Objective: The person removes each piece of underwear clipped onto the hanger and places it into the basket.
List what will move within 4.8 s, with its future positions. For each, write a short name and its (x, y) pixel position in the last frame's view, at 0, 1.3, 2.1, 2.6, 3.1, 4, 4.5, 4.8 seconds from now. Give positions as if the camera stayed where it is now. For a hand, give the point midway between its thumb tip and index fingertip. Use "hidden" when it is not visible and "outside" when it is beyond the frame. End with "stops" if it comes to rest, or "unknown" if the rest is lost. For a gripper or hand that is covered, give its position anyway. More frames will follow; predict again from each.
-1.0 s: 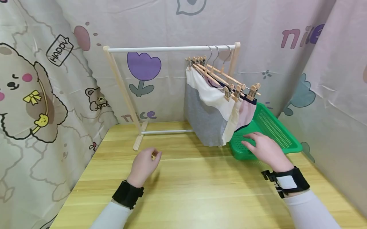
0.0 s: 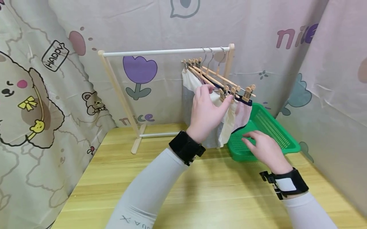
gray underwear with white waistband: (189, 95) (185, 85) (185, 113) (176, 106) (171, 110) (164, 117) (160, 123) (158, 128)
wooden clip hanger: (203, 78) (192, 76) (183, 78) (173, 75) (165, 77) (159, 86) (154, 92) (152, 95)
left hand: (226, 91) (208, 94) (180, 91) (168, 91) (158, 94) (148, 109) (139, 120) (136, 126)
right hand: (247, 140) (247, 140) (244, 138) (244, 135) (248, 131) (260, 115) stops

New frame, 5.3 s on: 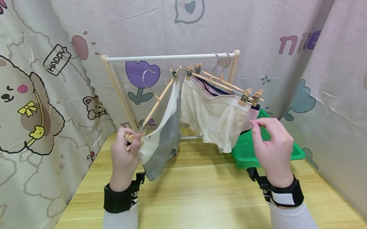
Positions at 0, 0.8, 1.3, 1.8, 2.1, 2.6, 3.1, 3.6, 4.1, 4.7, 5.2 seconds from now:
gray underwear with white waistband: (163, 139) (178, 150) (181, 163) (185, 173) (186, 176) (187, 176) (198, 174) (200, 176) stops
wooden clip hanger: (158, 102) (169, 112) (183, 125) (194, 137) (196, 138) (196, 141) (197, 143) (192, 143) (188, 147) stops
left hand: (138, 136) (132, 144) (142, 148) (151, 152) (154, 152) (156, 153) (160, 152) (181, 146) (191, 149) stops
right hand: (258, 123) (254, 122) (252, 117) (248, 117) (243, 121) (238, 128) (239, 129) (232, 133) (226, 138) (224, 141) (225, 141)

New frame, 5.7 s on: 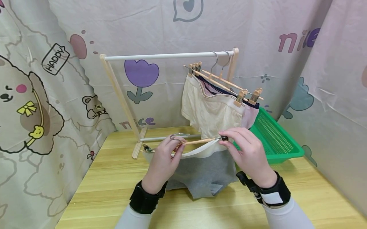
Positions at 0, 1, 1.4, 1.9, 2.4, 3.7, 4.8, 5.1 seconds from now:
gray underwear with white waistband: (202, 174) (183, 181) (183, 182) (182, 183) (184, 183) (179, 179) stops
wooden clip hanger: (185, 144) (184, 143) (185, 145) (189, 148) (192, 152) (206, 146) stops
left hand: (189, 146) (188, 145) (189, 147) (192, 150) (196, 153) (169, 137) stops
right hand: (223, 139) (223, 136) (203, 156) (193, 155) (196, 156) (208, 149) stops

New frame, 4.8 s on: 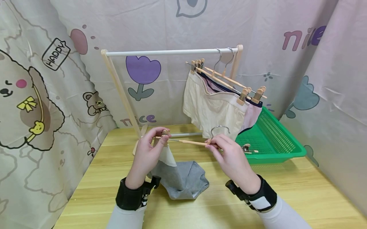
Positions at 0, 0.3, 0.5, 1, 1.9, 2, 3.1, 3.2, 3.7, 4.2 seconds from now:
wooden clip hanger: (208, 144) (208, 144) (208, 144) (207, 144) (208, 144) (208, 144) (209, 141) (209, 141) (204, 135) (189, 122)
left hand: (171, 135) (171, 134) (171, 134) (171, 135) (171, 136) (171, 137) (171, 137) (170, 137) (161, 133) (144, 128)
right hand: (210, 148) (210, 148) (210, 147) (210, 148) (210, 147) (211, 147) (212, 143) (212, 142) (208, 156) (183, 178)

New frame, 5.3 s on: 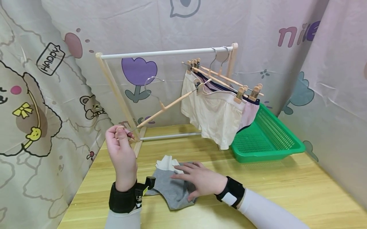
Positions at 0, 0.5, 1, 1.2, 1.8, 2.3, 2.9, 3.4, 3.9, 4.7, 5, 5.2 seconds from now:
gray underwear with white waistband: (173, 184) (170, 183) (168, 182) (168, 182) (167, 181) (167, 179) (167, 174) (166, 168) (168, 151) (205, 118) (223, 107) (236, 100)
wooden clip hanger: (165, 109) (155, 105) (151, 104) (151, 103) (148, 103) (148, 103) (146, 103) (144, 103) (141, 102) stops
left hand: (121, 127) (113, 128) (110, 129) (109, 129) (108, 129) (107, 129) (106, 129) (104, 130) (102, 130) stops
right hand: (181, 192) (182, 194) (183, 194) (184, 193) (184, 189) (184, 182) (186, 174) (188, 168) (197, 154) (238, 130) (253, 121) (266, 116)

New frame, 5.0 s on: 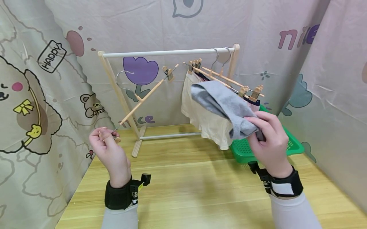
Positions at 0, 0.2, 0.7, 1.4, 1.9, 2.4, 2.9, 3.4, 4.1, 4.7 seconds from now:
gray underwear with white waistband: (227, 107) (239, 100) (290, 82) (301, 78) (286, 89) (275, 105) (267, 117) (263, 123) (258, 128) (256, 130)
right hand: (254, 121) (267, 116) (312, 109) (319, 101) (304, 105) (290, 111) (279, 118) (273, 125) (268, 128) (267, 130)

